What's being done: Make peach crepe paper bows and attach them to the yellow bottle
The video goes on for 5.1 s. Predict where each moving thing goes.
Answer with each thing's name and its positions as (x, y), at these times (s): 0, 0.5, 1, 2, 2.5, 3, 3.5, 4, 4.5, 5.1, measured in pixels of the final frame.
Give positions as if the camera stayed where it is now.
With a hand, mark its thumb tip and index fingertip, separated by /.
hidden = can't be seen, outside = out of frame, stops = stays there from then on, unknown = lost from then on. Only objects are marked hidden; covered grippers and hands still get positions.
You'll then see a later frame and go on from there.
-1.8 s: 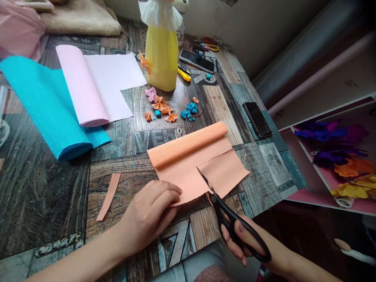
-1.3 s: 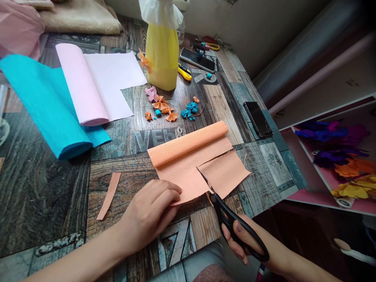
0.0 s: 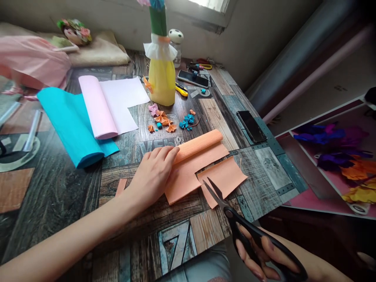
black scissors: (238, 221) (263, 198) (264, 169) (252, 157) stops
peach crepe paper roll: (193, 148) (182, 141) (120, 129) (132, 140) stops
rectangular peach crepe paper piece: (223, 179) (223, 179) (223, 179) (205, 178) (170, 188) (164, 189) (175, 195) (176, 195) (175, 197) (174, 206)
left hand: (173, 165)/(179, 152) (151, 170)/(161, 155) (124, 154)/(118, 135) (191, 172)/(192, 175) (156, 184)/(158, 186) (140, 184)/(147, 179) (155, 209)/(163, 204) (158, 192)/(162, 190) (160, 209)/(167, 205) (173, 185)/(176, 183)
right hand: (266, 240)/(243, 263) (283, 211)/(253, 222) (255, 174)/(262, 176) (231, 174)/(226, 176) (200, 164)/(193, 173) (201, 171)/(193, 176) (196, 174)/(192, 174) (196, 174)/(193, 173) (192, 174)/(190, 167) (191, 174)/(186, 171)

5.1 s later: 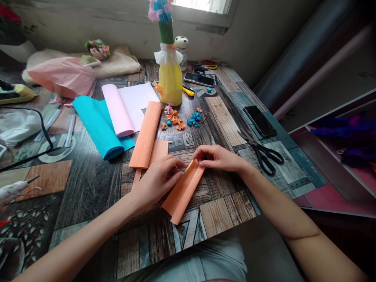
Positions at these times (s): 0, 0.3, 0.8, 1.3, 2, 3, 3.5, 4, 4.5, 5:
rectangular peach crepe paper piece: (184, 192) (186, 191) (190, 195) (205, 201) (195, 201) (188, 190) (184, 198) (187, 199) stops
left hand: (183, 173)/(185, 172) (187, 172)/(189, 171) (193, 172)/(191, 171) (196, 174)/(191, 173) (185, 176)/(184, 172) (177, 170)/(173, 156) (182, 176)/(179, 164) (181, 175)/(180, 163) (182, 176)/(181, 163) (178, 168)/(180, 162)
right hand: (199, 165)/(195, 162) (198, 163)/(193, 158) (195, 161)/(192, 157) (198, 163)/(194, 157) (181, 162)/(179, 156) (187, 154)/(180, 149) (182, 164)/(185, 164) (181, 167)/(183, 165) (181, 167)/(183, 165) (183, 163)/(187, 165)

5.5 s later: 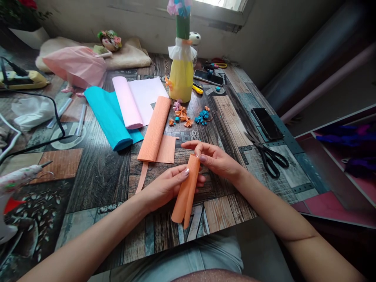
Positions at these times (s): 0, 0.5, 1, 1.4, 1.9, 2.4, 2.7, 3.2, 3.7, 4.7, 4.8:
peach crepe paper roll: (154, 130) (154, 130) (154, 130) (154, 130) (154, 130) (154, 130) (154, 130) (155, 122) (154, 126) stops
rectangular peach crepe paper piece: (186, 191) (185, 187) (187, 185) (184, 193) (172, 207) (174, 199) (174, 196) (175, 190) (177, 192) (174, 190) (176, 188)
thin peach crepe paper strip: (142, 177) (142, 177) (142, 177) (142, 177) (142, 177) (142, 177) (136, 171) (132, 172) (128, 172) stops
left hand: (190, 171)/(200, 172) (189, 166)/(199, 172) (191, 171)/(196, 166) (185, 176)/(189, 172) (171, 187)/(177, 181) (153, 202)/(157, 184) (135, 183)/(141, 168) (155, 154)/(164, 147) (171, 198)/(177, 190) (168, 199)/(173, 186) (168, 200)/(174, 187)
right hand: (199, 158)/(201, 162) (197, 153)/(198, 157) (202, 142)/(194, 151) (192, 156)/(189, 151) (172, 186)/(161, 186) (173, 169)/(166, 159) (174, 166)/(167, 156) (176, 161)/(170, 150) (176, 162)/(167, 152) (187, 188)/(182, 190) (186, 184)/(183, 188)

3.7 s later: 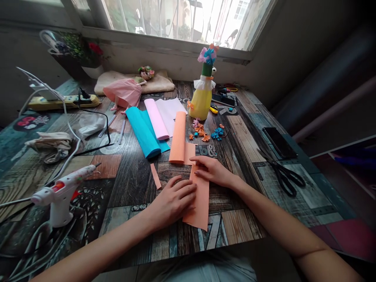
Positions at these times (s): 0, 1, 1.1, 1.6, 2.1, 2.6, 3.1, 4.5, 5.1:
rectangular peach crepe paper piece: (199, 197) (196, 195) (197, 194) (199, 191) (201, 189) (200, 193) (198, 182) (195, 185) (199, 192)
white hot glue gun: (60, 193) (60, 193) (60, 193) (60, 193) (60, 193) (60, 193) (60, 193) (217, 248) (244, 211)
left hand: (194, 202)/(199, 196) (191, 203)/(195, 192) (191, 204)/(195, 193) (190, 203)/(194, 194) (188, 203)/(198, 196) (188, 204)/(197, 197) (188, 197)/(194, 200) (187, 201)/(194, 196) (186, 203)/(194, 196)
right hand: (197, 170)/(189, 161) (208, 195)/(203, 196) (207, 191)/(203, 194) (209, 187)/(205, 189) (209, 185)/(205, 187) (205, 181)/(196, 185) (52, 227)/(87, 196) outside/(169, 225) (232, 231)/(226, 207)

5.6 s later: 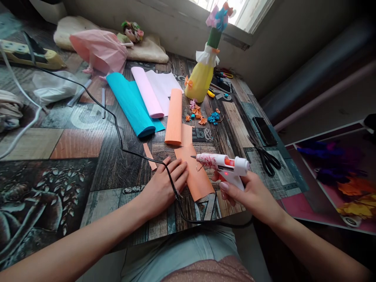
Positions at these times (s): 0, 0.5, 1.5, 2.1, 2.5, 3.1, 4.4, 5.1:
white hot glue gun: (226, 168) (209, 153) (203, 148) stops
right hand: (219, 183)/(214, 172) (204, 165)/(203, 163) (198, 160)/(197, 157) (198, 162)/(199, 162) (196, 159)/(198, 160) (197, 158)/(200, 160) (199, 161)/(209, 166) (199, 160)/(208, 164)

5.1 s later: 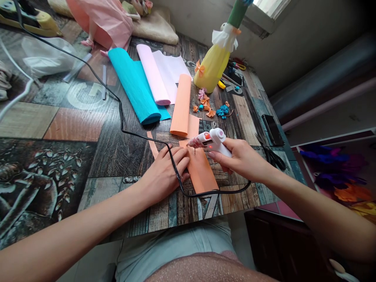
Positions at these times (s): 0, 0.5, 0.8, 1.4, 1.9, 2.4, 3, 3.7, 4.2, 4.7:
white hot glue gun: (213, 141) (211, 136) (212, 138) (212, 140) (210, 135) (212, 139) (217, 147) (224, 163) (229, 175) (232, 178)
left hand: (190, 170)/(192, 162) (190, 170)/(189, 164) (190, 171)/(189, 164) (190, 170)/(189, 164) (190, 171)/(189, 164) (190, 171)/(189, 163) (191, 170)/(191, 162) (187, 170)/(189, 168) (197, 177)/(190, 164) (197, 178)/(190, 164)
right hand: (207, 153)/(216, 159) (205, 149)/(216, 154) (207, 151)/(218, 157) (207, 153)/(220, 159) (205, 148)/(215, 153) (207, 153)/(217, 158) (212, 161)/(219, 168) (220, 177)/(226, 183) (228, 188)/(219, 185) (230, 193)/(214, 176)

